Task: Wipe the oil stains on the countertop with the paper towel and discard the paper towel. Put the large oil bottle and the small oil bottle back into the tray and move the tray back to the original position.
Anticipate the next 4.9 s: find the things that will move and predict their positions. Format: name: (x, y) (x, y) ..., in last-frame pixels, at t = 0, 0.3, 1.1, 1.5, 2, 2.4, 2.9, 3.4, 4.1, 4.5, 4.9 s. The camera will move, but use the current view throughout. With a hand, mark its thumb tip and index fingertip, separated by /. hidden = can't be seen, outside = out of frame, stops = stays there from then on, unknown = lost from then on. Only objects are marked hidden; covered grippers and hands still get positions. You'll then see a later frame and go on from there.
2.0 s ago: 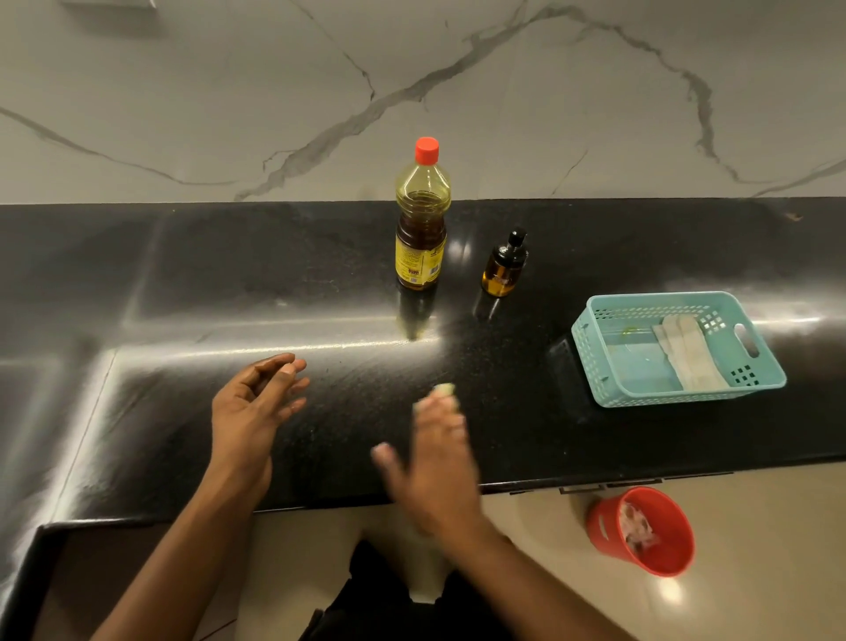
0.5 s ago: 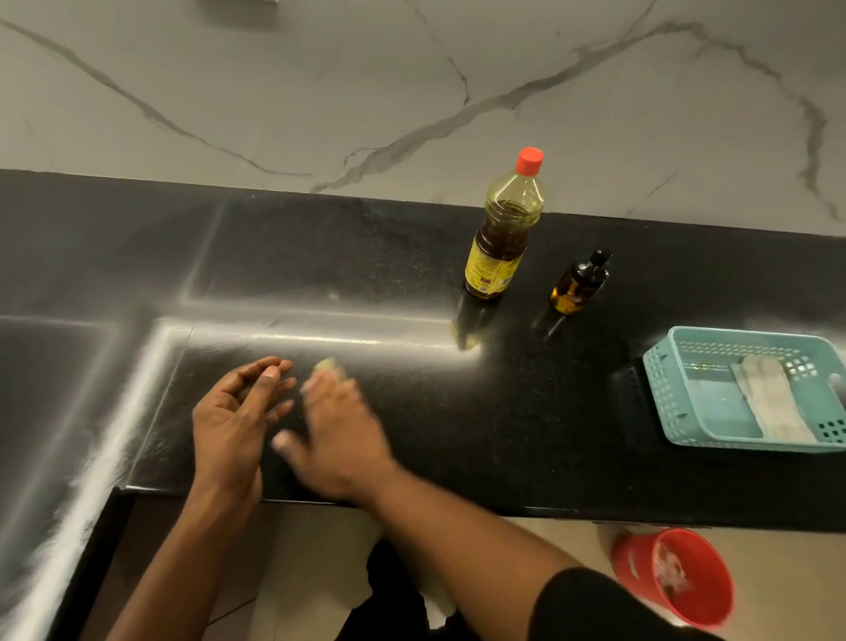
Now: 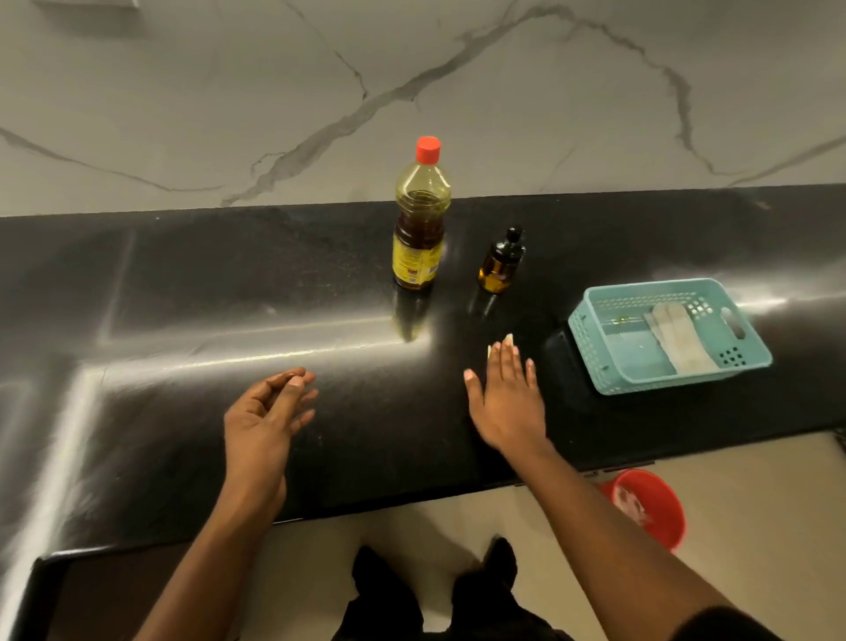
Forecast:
crumpled oil-stained paper towel: (505, 345) (457, 417) (667, 496) (687, 515) (651, 504) (637, 509) stops
small dark oil bottle: (501, 263) (501, 263) (501, 263) (501, 263) (501, 263) (501, 263) (501, 263) (501, 263) (505, 260) (500, 266) (524, 237)
left hand: (293, 386)/(302, 373) (461, 396)/(467, 382) (831, 562)/outside (832, 527)/outside (789, 497)/(820, 491) (809, 490)/(826, 492) (843, 435)/outside (553, 298)/(549, 277) (502, 262)/(480, 240) (500, 270)/(493, 244) (526, 246)/(520, 215)
right hand: (472, 371)/(497, 344) (502, 450)/(486, 433) outside outside (819, 526)/(808, 512) outside/(835, 527) outside/(844, 434) (609, 291)/(609, 274) (511, 269)/(529, 233) (510, 273)/(516, 243) (536, 249)/(543, 216)

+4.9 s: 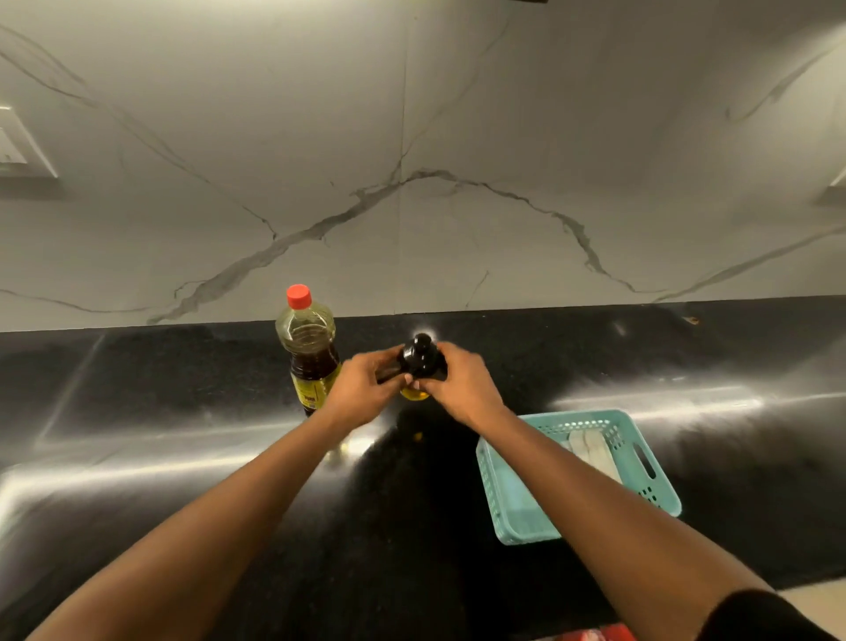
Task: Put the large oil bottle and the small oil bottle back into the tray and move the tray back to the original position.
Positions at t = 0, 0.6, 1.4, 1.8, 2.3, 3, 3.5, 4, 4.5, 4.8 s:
small dark oil bottle: (419, 366) (570, 416) (578, 448) (569, 452) stops
large oil bottle with red cap: (311, 354) (311, 354) (311, 354) (311, 354) (318, 356) (464, 312) (546, 409) (534, 435) stops
left hand: (411, 380)/(409, 347) (557, 438)/(565, 417) (565, 466)/(568, 445) (401, 380)/(389, 353) (303, 343)/(296, 326) (475, 302)/(461, 291) (560, 399)/(545, 378) (549, 433)/(537, 407) (486, 439)/(474, 417) (496, 477)/(480, 472)
right hand: (416, 385)/(429, 350) (569, 448)/(585, 424) (576, 473)/(586, 438) (544, 399)/(559, 355) (305, 364)/(329, 304) (468, 334)/(498, 258) (554, 429)/(581, 363) (541, 453)/(570, 394) (607, 433)/(617, 403) (647, 447)/(656, 437)

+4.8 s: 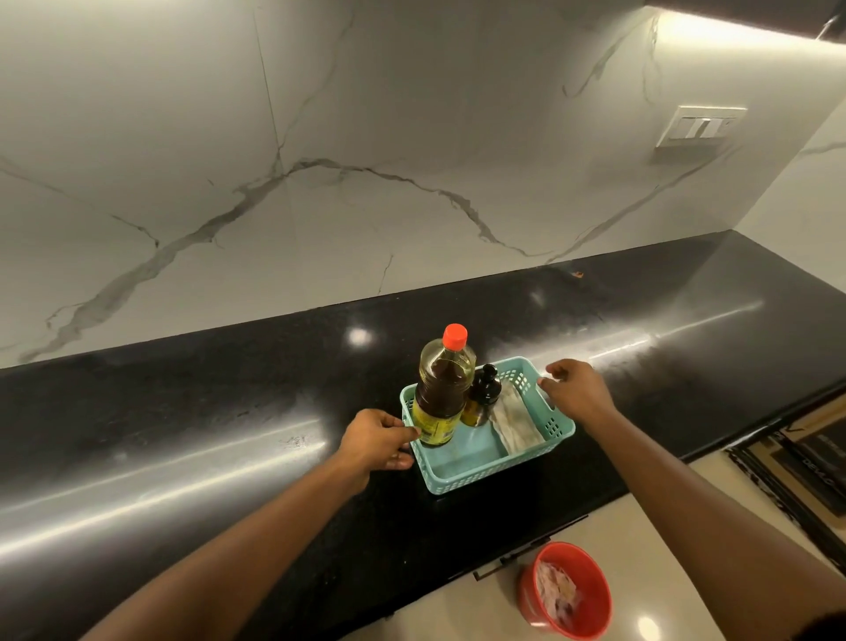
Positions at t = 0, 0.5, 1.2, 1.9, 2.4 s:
small dark oil bottle: (481, 397) (481, 399) (445, 297) (412, 281) (414, 280)
large oil bottle with red cap: (443, 389) (441, 392) (398, 283) (374, 272) (377, 272)
turquoise plastic tray: (485, 427) (488, 426) (447, 322) (417, 302) (419, 299)
left hand: (417, 435)/(403, 435) (415, 448)/(407, 436) (376, 330)/(371, 323) (352, 309)/(350, 303) (362, 297)/(344, 293)
right hand: (540, 381)/(548, 372) (546, 397)/(542, 401) (505, 297)/(500, 301) (465, 286)/(464, 289) (461, 277)/(466, 270)

